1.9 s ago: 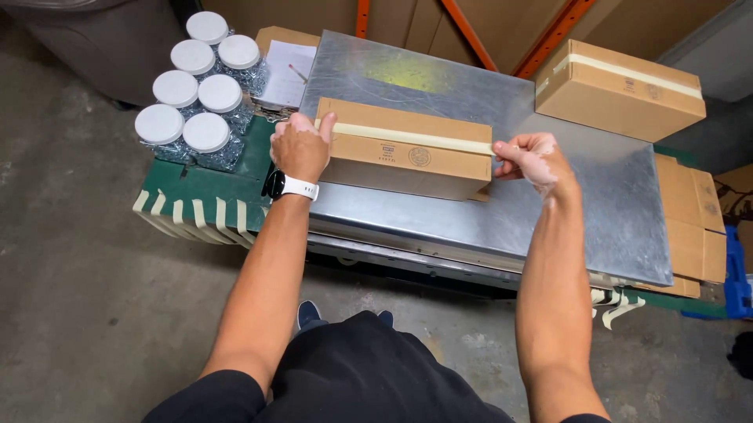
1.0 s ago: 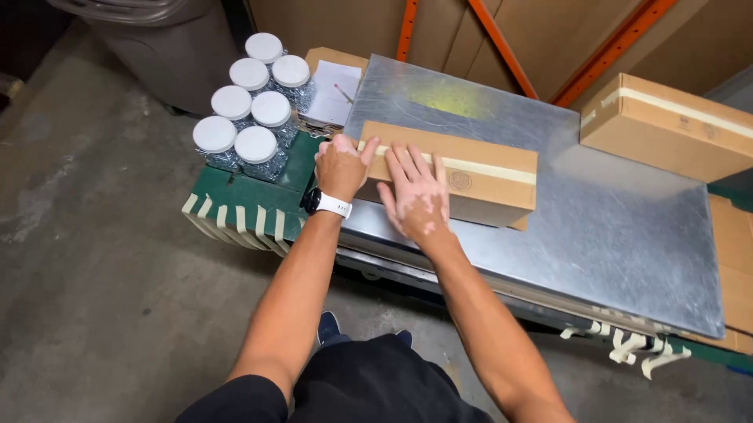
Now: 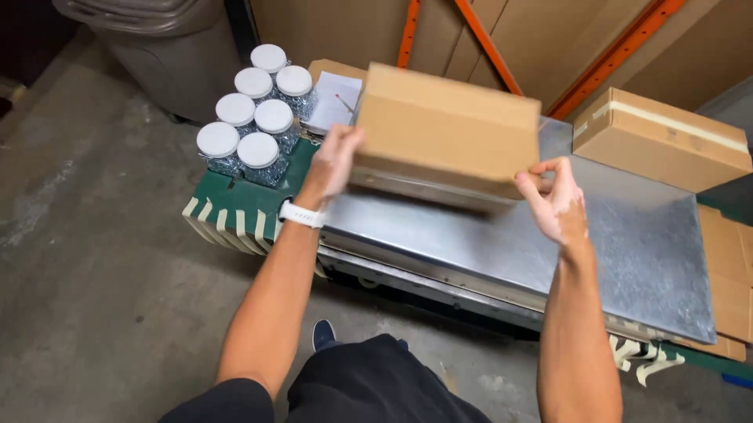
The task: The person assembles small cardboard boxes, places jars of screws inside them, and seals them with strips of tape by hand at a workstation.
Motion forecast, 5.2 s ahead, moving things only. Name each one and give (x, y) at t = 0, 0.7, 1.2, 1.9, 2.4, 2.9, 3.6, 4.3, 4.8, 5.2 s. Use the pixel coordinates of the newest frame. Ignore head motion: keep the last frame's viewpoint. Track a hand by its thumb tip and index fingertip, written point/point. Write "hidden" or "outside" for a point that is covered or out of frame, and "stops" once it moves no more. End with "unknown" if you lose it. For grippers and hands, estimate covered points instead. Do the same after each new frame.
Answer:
long cardboard box: (445, 135) (406, 183) (414, 179) (401, 180) (389, 182) (408, 202) (416, 174) (427, 158) (419, 169) (398, 194)
white-lidded jar of screws: (262, 159) (262, 159) (262, 159) (268, 153) (275, 149) (398, 147) (400, 166) (400, 166) hidden hidden
left hand: (374, 137)/(362, 138) (326, 161)/(326, 165) (327, 171)/(312, 153) (299, 160)/(264, 133) (293, 155)/(256, 122) (390, 140)/(373, 126) (360, 165)/(325, 126) (375, 183)/(341, 130) (373, 182)/(358, 150) (303, 244)/(295, 247)
right hand: (510, 185)/(529, 175) (465, 175)/(465, 179) (418, 240)/(438, 144) (430, 232)/(441, 155) (429, 228)/(443, 152) (424, 231)/(460, 157) (421, 244)/(470, 165) (479, 193)/(535, 142) (394, 196)/(397, 163) (385, 191)/(391, 160)

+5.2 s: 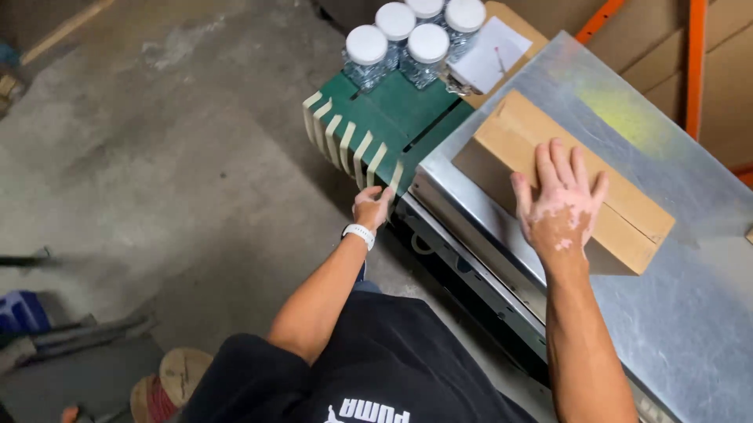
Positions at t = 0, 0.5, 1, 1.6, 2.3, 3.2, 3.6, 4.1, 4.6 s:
long cardboard box: (565, 186) (576, 222) (613, 203) (613, 203) (613, 203) (595, 181) (586, 186) stops
strip of masking tape: (395, 182) (396, 187) (527, 162) (566, 163) (548, 151) (547, 158) (554, 165) (572, 176) (568, 175)
left hand: (390, 185)/(380, 184) (394, 197)/(392, 200) (551, 129)/(554, 117) (550, 114)/(548, 105) (500, 101)/(496, 95) (487, 107)/(468, 109) (504, 115)/(474, 116) (506, 114)/(473, 119) (520, 121)/(475, 119)
right hand: (512, 175)/(536, 145) (516, 173)/(540, 149) (553, 148)/(536, 164) (591, 208)/(590, 220) (600, 210)/(600, 221) (608, 203)/(607, 215) (603, 211)/(601, 219) (658, 242)/(655, 259) (648, 238)/(617, 258)

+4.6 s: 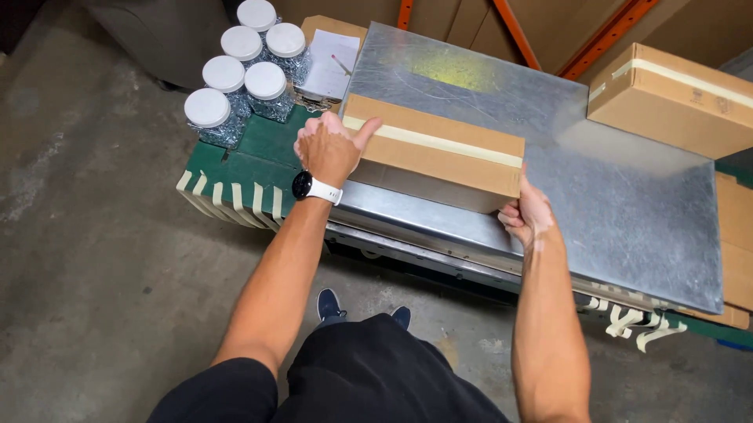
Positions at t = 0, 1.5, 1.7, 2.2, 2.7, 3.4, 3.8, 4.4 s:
long cardboard box: (432, 153) (428, 149) (425, 148) (462, 84) (535, 53) stops
small cardboard box: (737, 244) (737, 244) (737, 244) (737, 244) (737, 244) (737, 244) (737, 244) (679, 227)
strip of masking tape: (433, 142) (434, 146) (433, 145) (462, 83) (533, 42) (548, 33) stops
left hand: (371, 118)/(336, 132) (379, 129)/(337, 132) (382, 151)/(344, 131) (415, 112)/(370, 76) (483, 59)/(448, 31) (506, 65)/(471, 31) (671, 280)/(659, 277) outside/(740, 382)
right hand: (519, 160)/(508, 187) (526, 165)/(532, 167) (530, 170)/(529, 174) (509, 139)/(543, 108) (577, 93)/(596, 66) (565, 133)/(616, 84) (678, 227)/(690, 219) (744, 292)/(746, 293)

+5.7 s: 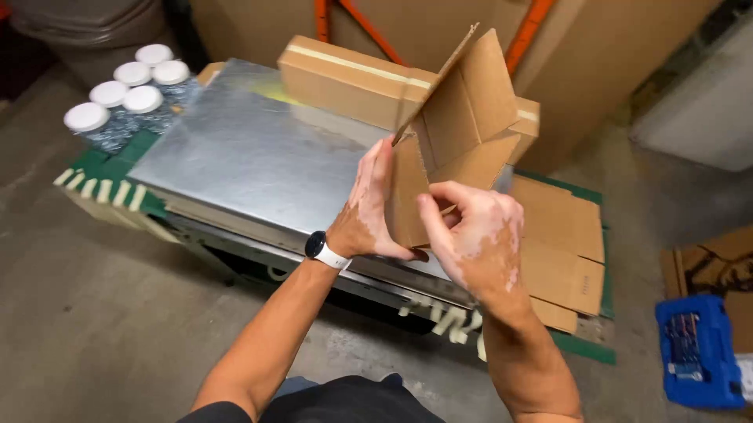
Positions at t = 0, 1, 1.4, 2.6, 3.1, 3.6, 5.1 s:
small cardboard box: (453, 141) (220, 96) (233, 96) (186, 124) (218, 139) (202, 129) (208, 129)
strip of masking tape: (138, 200) (138, 200) (138, 200) (138, 200) (138, 200) (138, 200) (252, 128)
left hand: (423, 264)/(390, 139) (216, 147)/(180, 47) (228, 118)/(201, 46) (176, 130)/(206, 126) (201, 130)/(198, 95) (135, 150)/(132, 139) (217, 90)/(217, 88)
right hand: (427, 195)/(427, 196) (263, 79)/(278, 57) (271, 85)/(282, 49) (191, 103)/(227, 77) (239, 134)/(246, 121) (180, 132)/(201, 111) (226, 109)/(233, 120)

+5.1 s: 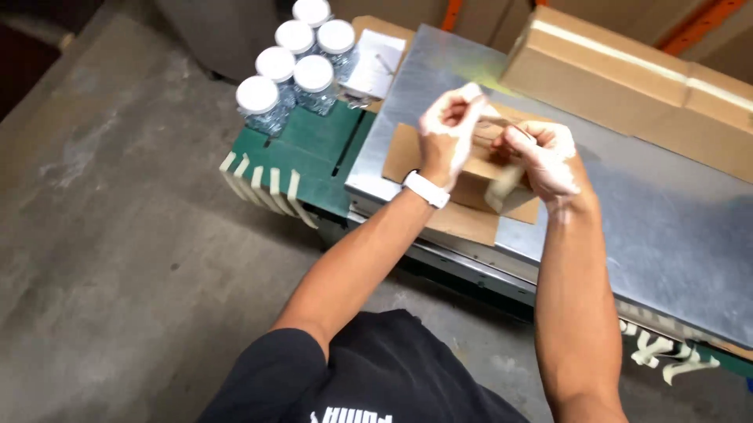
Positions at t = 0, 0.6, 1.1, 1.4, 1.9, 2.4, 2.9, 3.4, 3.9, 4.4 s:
small cardboard box: (488, 165) (488, 165) (487, 153) (488, 152) (490, 153) (491, 152) (491, 151) (492, 146) (504, 139) (467, 133)
strip of masking tape: (506, 147) (482, 109) (480, 131) (484, 131) (496, 130) (494, 140) (495, 141) (495, 140) (499, 132) hidden
left hand: (484, 102)/(480, 98) (456, 84)/(451, 97) (439, 117)/(431, 130) (438, 117)/(407, 123) (459, 110)/(431, 120) (457, 111)/(432, 124) (457, 116)/(429, 126) (457, 115)/(431, 123) (472, 114)/(444, 124) (405, 116)/(397, 139)
right hand: (502, 132)/(501, 143) (536, 133)/(534, 143) (535, 140)/(534, 149) (539, 141)/(537, 150) (552, 137)/(547, 147) (545, 156)/(536, 176) (540, 168)/(537, 186) (532, 162)/(525, 152) (540, 140)/(559, 117) (470, 224)/(478, 216)

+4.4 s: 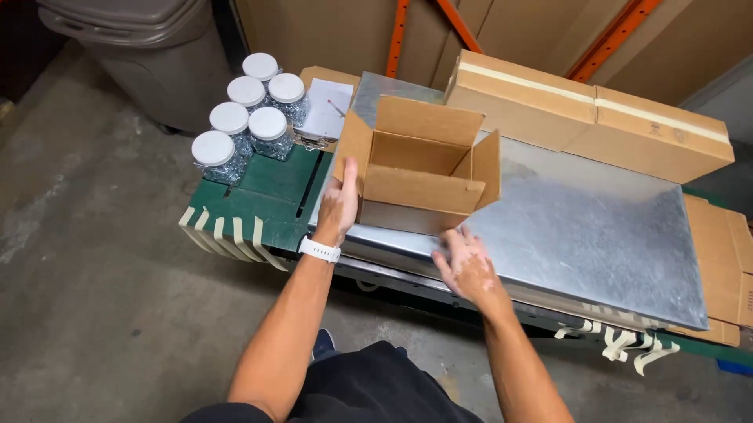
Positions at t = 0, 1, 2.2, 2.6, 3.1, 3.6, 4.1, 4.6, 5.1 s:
small cardboard box: (418, 167) (413, 195) (416, 187) (413, 190) (415, 184) (424, 180) (423, 185) (423, 186) (410, 192)
white-lidded jar of screws: (219, 156) (219, 156) (258, 121) (434, 169) (423, 193) (423, 193) hidden hidden hidden
left hand: (359, 157)/(356, 177) (362, 171)/(368, 158) (261, 130)/(227, 126) (422, 132)/(421, 138) (410, 181)/(402, 157) (391, 225)/(385, 194) (405, 192)/(370, 140) (275, 223)/(272, 220) (265, 242)/(264, 247)
right hand: (436, 249)/(442, 241) (431, 241)/(441, 155) (439, 241)/(450, 155) (425, 239)/(477, 132) (425, 242)/(466, 150) (437, 238)/(446, 212) (429, 193)/(440, 164) (384, 205)/(413, 167) (380, 197)/(414, 171)

